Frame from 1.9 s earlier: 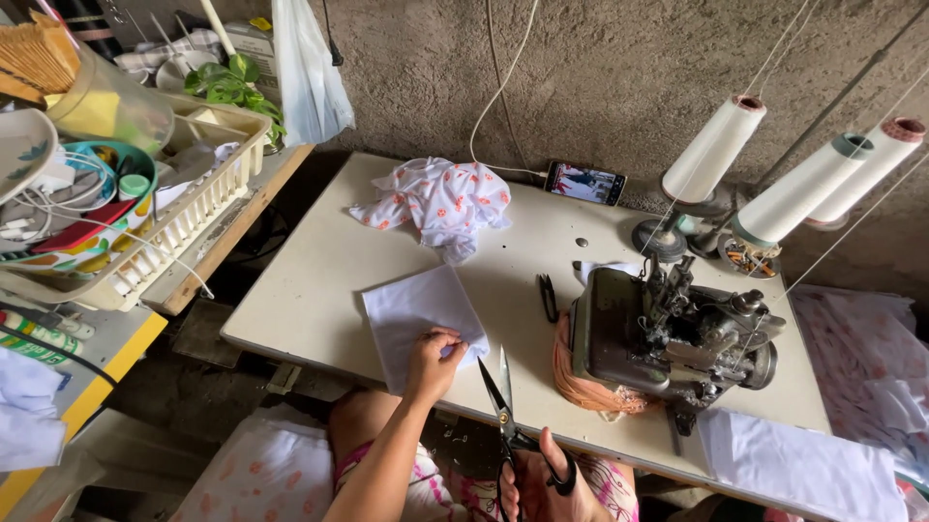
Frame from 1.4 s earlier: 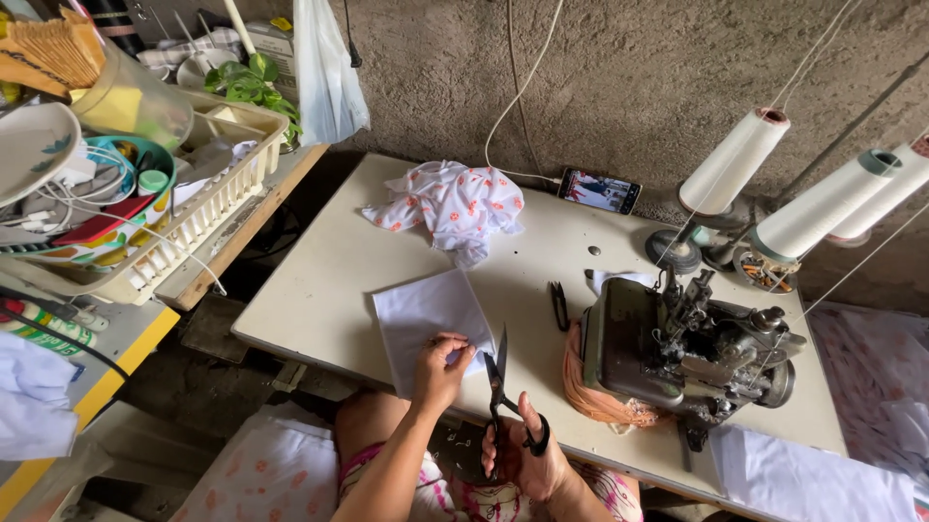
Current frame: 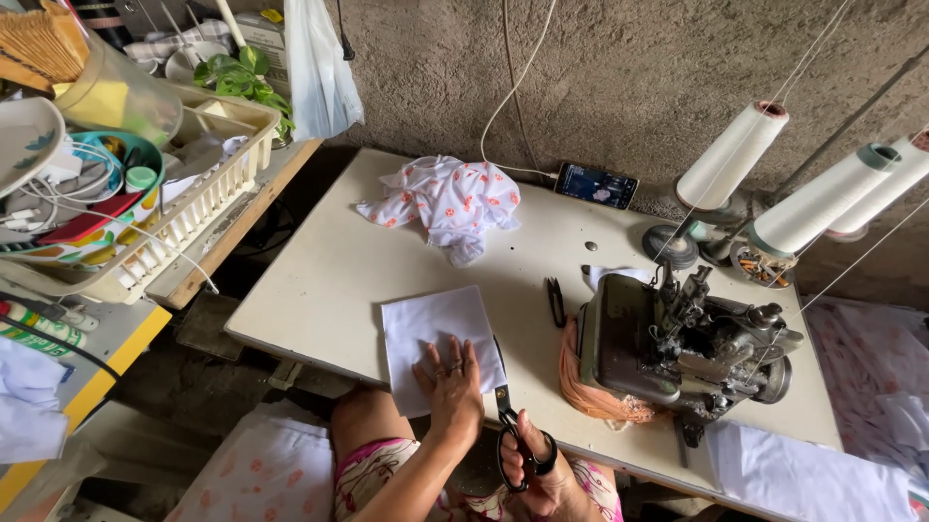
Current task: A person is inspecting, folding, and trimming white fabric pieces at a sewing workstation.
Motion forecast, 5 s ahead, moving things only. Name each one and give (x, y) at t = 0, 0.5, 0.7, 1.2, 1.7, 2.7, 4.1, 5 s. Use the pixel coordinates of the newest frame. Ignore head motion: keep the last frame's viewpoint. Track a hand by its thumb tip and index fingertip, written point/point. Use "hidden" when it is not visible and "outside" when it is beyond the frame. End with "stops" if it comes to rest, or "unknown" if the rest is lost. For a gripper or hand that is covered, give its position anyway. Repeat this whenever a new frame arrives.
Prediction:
large black scissors: (505, 410) (510, 414) (510, 409) (515, 402) (517, 383) (514, 315) stops
folded white fabric: (440, 345) (446, 365) (448, 369) (455, 387) (460, 391) (437, 396) (434, 338) (426, 339)
left hand: (453, 386)/(466, 340) (461, 410)/(467, 360) (469, 408)/(471, 368) (477, 432)/(478, 391) (470, 447)/(481, 404) (426, 365)/(434, 379) (388, 333)/(381, 334) (403, 342)/(395, 328)
right hand: (523, 410)/(519, 442) (545, 415)/(505, 460) (541, 411)/(504, 452) (544, 411)/(505, 454) (544, 390)/(508, 431) (477, 410)/(477, 379) (474, 317)/(486, 316) (432, 360)/(436, 321)

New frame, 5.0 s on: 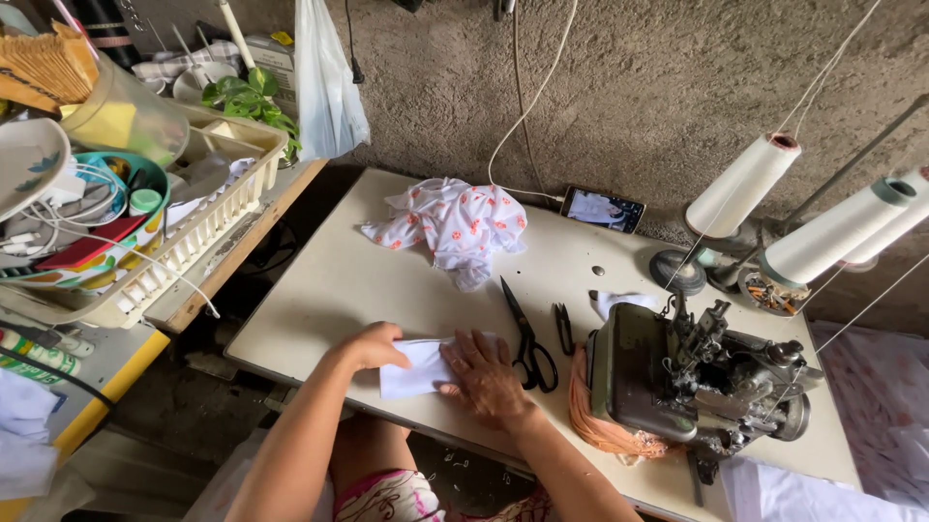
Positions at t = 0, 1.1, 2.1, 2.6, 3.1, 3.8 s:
large black scissors: (525, 334) (525, 334) (529, 377) (537, 419) outside hidden
folded white fabric: (433, 365) (437, 362) (428, 354) (439, 373) (511, 347) (536, 356)
left hand: (409, 368)/(401, 353) (468, 361)/(444, 329) (423, 350)/(392, 336) (437, 363)/(398, 326) (508, 365)/(472, 305) (532, 382)/(496, 309)
right hand: (439, 388)/(443, 346) (496, 431)/(512, 398) (500, 421)/(503, 394) (535, 446)/(539, 427) outside unknown

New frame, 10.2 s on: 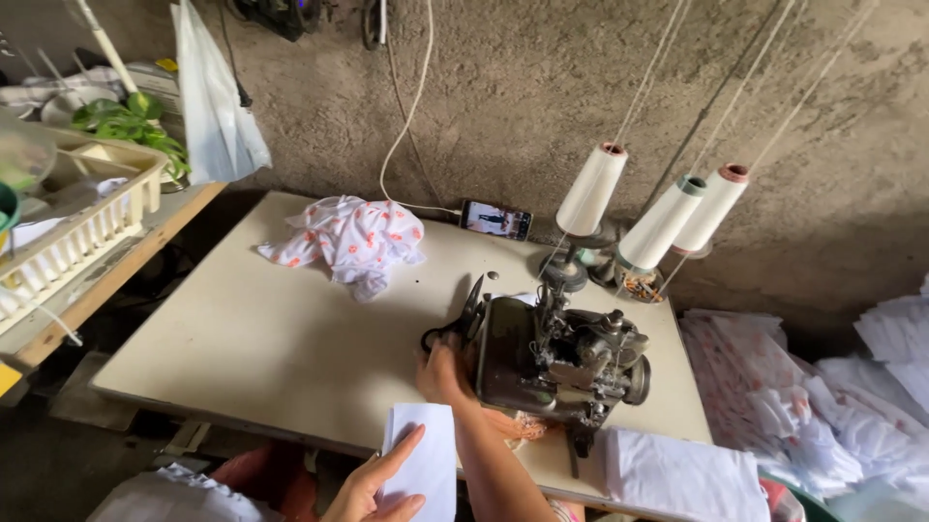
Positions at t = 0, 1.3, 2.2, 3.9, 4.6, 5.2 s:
folded white fabric: (422, 457) (722, 478) (687, 496) stops
stack of orange-print fabric: hidden hidden hidden (70, 518) (311, 377) (292, 379)
left hand: (420, 495)/(422, 428) (643, 452)/(631, 426) (262, 459)/(241, 488) outside/(8, 498) (212, 356)/(169, 335) (359, 342)/(341, 301)
right hand: (422, 351)/(427, 355) (766, 500)/outside (686, 456)/(709, 442) (681, 450)/(705, 439) (683, 459)/(705, 444) (680, 451)/(706, 442)

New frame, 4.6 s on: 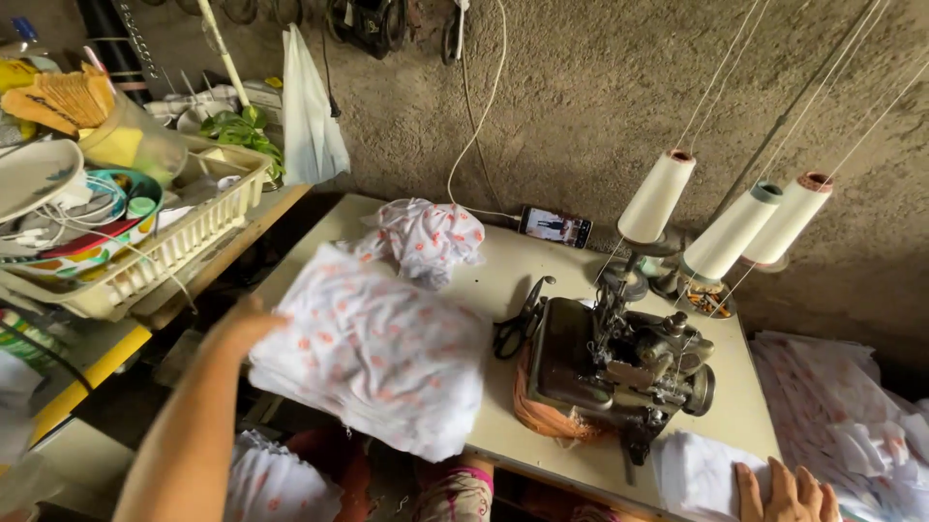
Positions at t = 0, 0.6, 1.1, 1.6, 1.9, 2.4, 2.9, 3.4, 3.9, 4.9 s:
stack of orange-print fabric: (374, 351) (369, 338) (380, 339) (387, 345) (392, 338) stops
single orange-print fabric piece: hidden hidden hidden hidden hidden (366, 351) (369, 356) (376, 351) (378, 356) (423, 417)
left hand: (294, 324)/(260, 304) (417, 326)/(402, 288) (433, 320)/(405, 299) (433, 350)/(411, 324) (437, 428)/(433, 393) (430, 416)/(432, 406) (420, 388)/(423, 396) (442, 405)/(446, 396) (402, 373)/(403, 378) (461, 351)/(463, 344)
right hand: (738, 475)/(764, 463) (734, 463)/(764, 458) (766, 474)/(806, 463) outside outside/(640, 515) (636, 511)/(631, 513) (615, 517)/outside (467, 429)/(471, 423) (452, 422)/(462, 436) (466, 431)/(484, 349)

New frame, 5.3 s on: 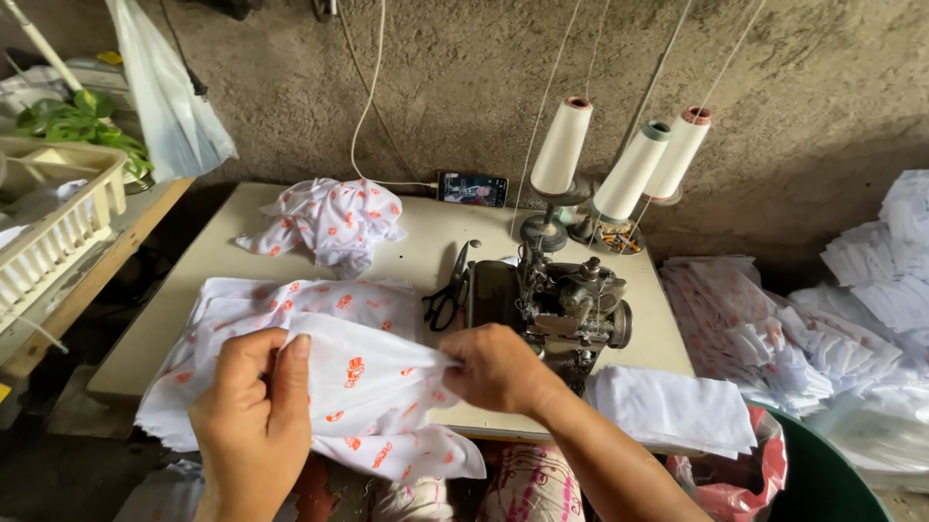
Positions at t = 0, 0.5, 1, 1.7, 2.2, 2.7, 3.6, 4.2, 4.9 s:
single orange-print fabric piece: (363, 394) (408, 365) (403, 402) (394, 408) (398, 400) stops
small white fabric piece: hidden hidden hidden hidden hidden (640, 399) (665, 399) (915, 465) (533, 396)
left hand: (298, 348)/(282, 342) (438, 244)/(441, 239) (504, 356)/(516, 339) (543, 376)/(528, 337) (558, 395)/(557, 372) (609, 397)/(616, 388) (639, 410)/(626, 403) (654, 437)/(638, 404) (540, 350)/(557, 365)
right hand: (459, 372)/(466, 379) (486, 472)/(468, 459) (485, 441)/(476, 443) (496, 456)/(487, 449) (617, 425)/(619, 416) (637, 407)/(642, 414) (702, 373)/(711, 375) (917, 464)/outside (547, 432)/(538, 385)

